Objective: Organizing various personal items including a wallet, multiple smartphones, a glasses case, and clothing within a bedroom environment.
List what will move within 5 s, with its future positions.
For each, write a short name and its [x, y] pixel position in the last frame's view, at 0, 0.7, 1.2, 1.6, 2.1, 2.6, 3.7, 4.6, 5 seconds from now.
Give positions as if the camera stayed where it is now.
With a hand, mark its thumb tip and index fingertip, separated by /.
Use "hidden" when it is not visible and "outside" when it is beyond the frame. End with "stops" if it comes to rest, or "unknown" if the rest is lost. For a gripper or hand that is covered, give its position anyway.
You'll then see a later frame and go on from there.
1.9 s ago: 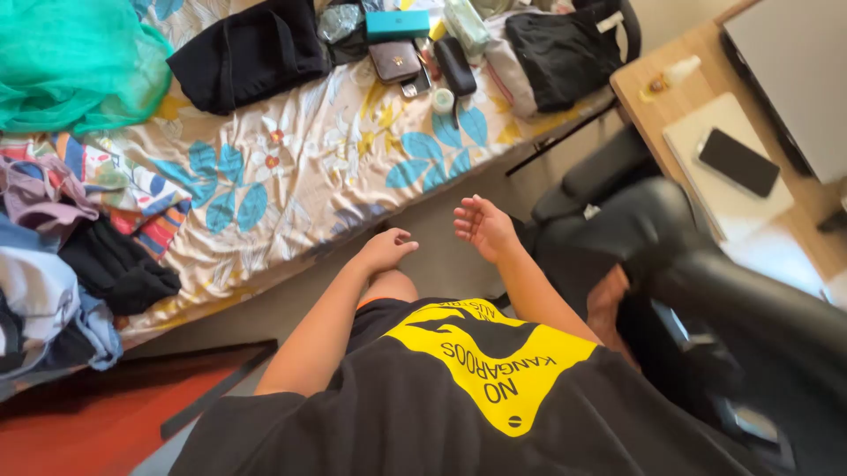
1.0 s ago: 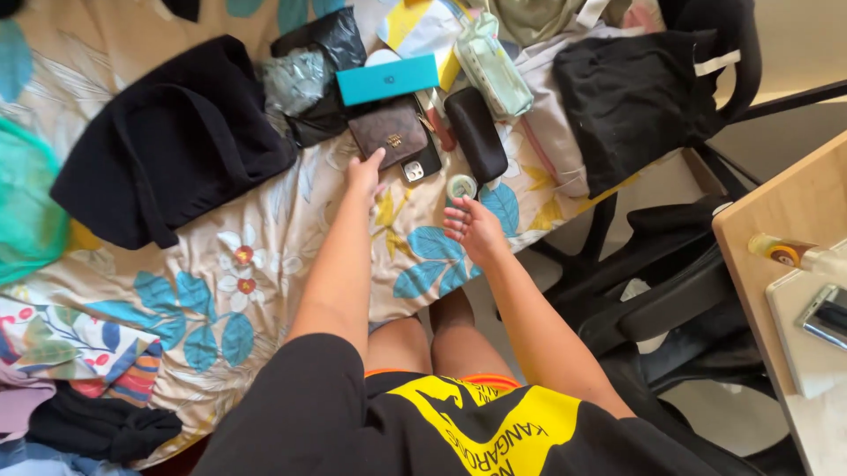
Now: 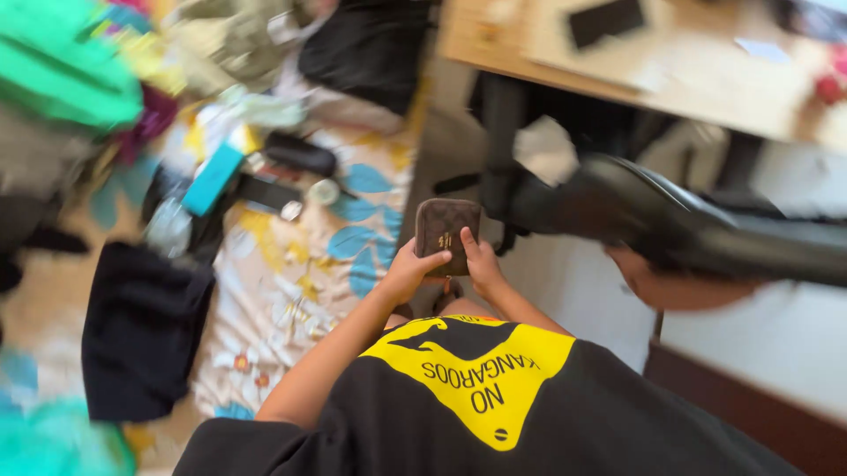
brown wallet: [447, 235] [652, 358] [800, 374] [808, 334] hidden hidden hidden hidden hidden
teal glasses case: [212, 178] [212, 178] [212, 178] [212, 178] [212, 178] [212, 178] [215, 166] [332, 234] [325, 235]
brown waist bag: [682, 286] [682, 286] [696, 280] [702, 282] [684, 287] [666, 272] stops
left hand: [447, 255]/[445, 241] [599, 346]/[597, 324] [702, 338]/[740, 324] [723, 301]/[758, 286] [648, 276]/[654, 263] [508, 319]/[515, 308] [215, 196]/[183, 176] [284, 230]/[288, 236] [218, 166]/[187, 152]
right hand: [466, 227]/[450, 226] [647, 280]/[642, 276] [699, 283]/[695, 285] [666, 289]/[656, 292] [667, 300]/[655, 305] [524, 286]/[515, 285] [309, 190]/[313, 195] [304, 231]/[311, 222] [290, 209]/[289, 194]

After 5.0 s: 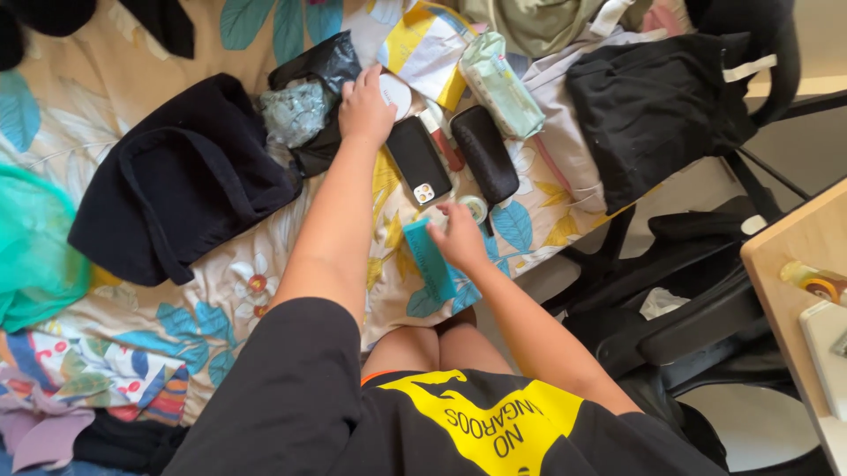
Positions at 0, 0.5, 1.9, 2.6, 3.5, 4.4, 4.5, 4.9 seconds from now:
round white compact: [392, 97] [372, 125] outside outside outside outside outside outside
red lip gloss with white cap: [441, 140] [431, 130] outside outside outside outside outside hidden
left hand: [395, 107]/[379, 66] [382, 132]/[360, 124] outside outside outside outside outside outside
right hand: [429, 225]/[440, 206] [435, 157]/[444, 134] outside outside outside outside outside outside

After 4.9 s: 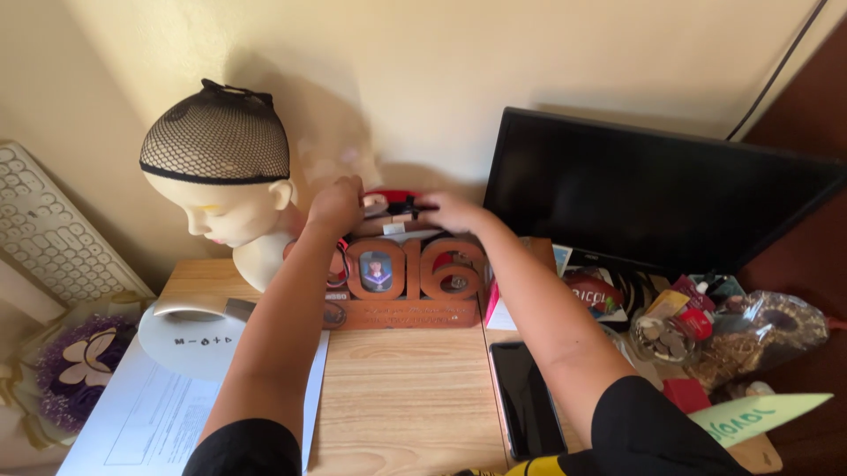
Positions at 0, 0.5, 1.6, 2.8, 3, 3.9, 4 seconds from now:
round white compact: [373, 205] [372, 227] hidden hidden hidden hidden hidden
left hand: [357, 199]/[357, 195] [366, 216]/[359, 207] outside unknown
right hand: [418, 220]/[411, 206] [472, 210]/[468, 204] outside unknown

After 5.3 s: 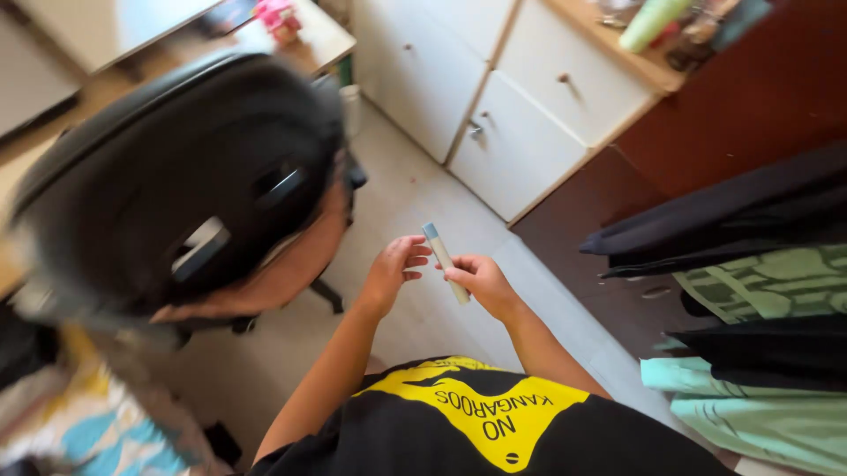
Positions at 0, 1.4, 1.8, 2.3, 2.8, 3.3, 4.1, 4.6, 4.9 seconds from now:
white tube with blue cap: [445, 262] outside outside outside outside hidden hidden hidden hidden
left hand: [403, 239]/[422, 239] outside outside outside outside outside [421, 169]/[407, 166] [414, 409]/[393, 423] outside
right hand: [447, 273]/[439, 268] outside outside outside outside outside [406, 158]/[399, 163] [363, 372]/[348, 384] [256, 446]/[253, 452]

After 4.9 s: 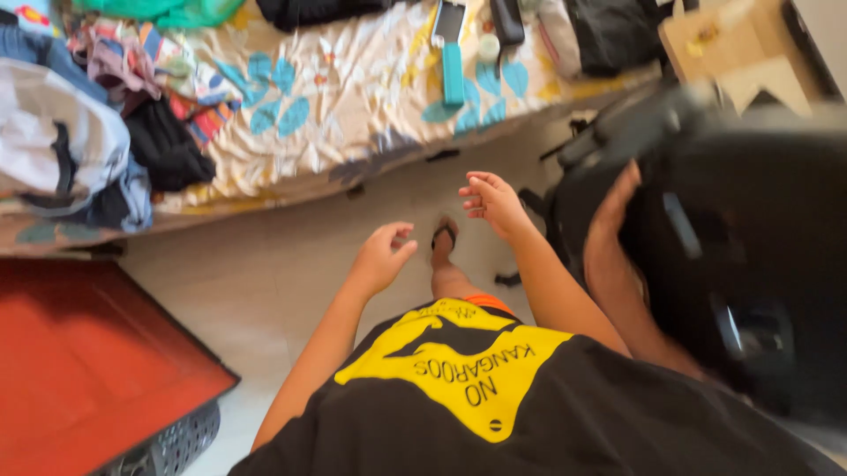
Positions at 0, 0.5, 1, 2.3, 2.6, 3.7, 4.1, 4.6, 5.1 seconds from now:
teal glasses case: [453, 75] [453, 75] [458, 67] outside outside outside outside outside outside
left hand: [413, 245]/[409, 227] [416, 178]/[412, 175] [413, 113]/[410, 108] outside outside outside outside outside outside
right hand: [475, 180]/[469, 175] [456, 121]/[472, 119] [453, 103]/[472, 100] outside [542, 12]/outside outside outside outside outside

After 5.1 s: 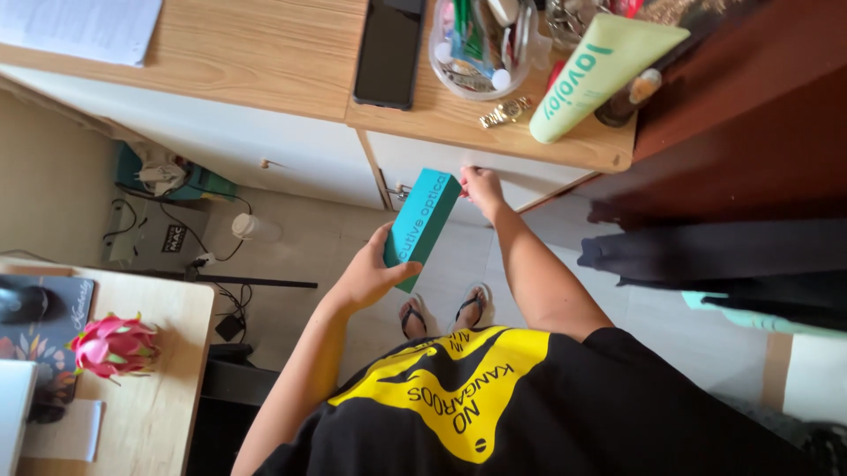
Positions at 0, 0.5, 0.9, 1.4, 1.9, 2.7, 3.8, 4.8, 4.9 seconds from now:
teal glasses case: [421, 226] [480, 212] [521, 209] [526, 208] [526, 208] hidden hidden hidden hidden
white-fronted drawer: [474, 168] [458, 248] [458, 256] [458, 257] [481, 200] [445, 173] hidden hidden hidden
left hand: [417, 267]/[397, 223] [441, 248]/[431, 188] [521, 231]/[481, 173] [493, 242]/[475, 200] [463, 255]/[466, 238] [422, 394]/[392, 384] outside outside outside
right hand: [463, 165]/[461, 182] [445, 255]/[443, 266] [451, 268]/[439, 265] [469, 262]/[448, 265] [493, 198]/[466, 210] [365, 267]/[368, 280] outside outside outside

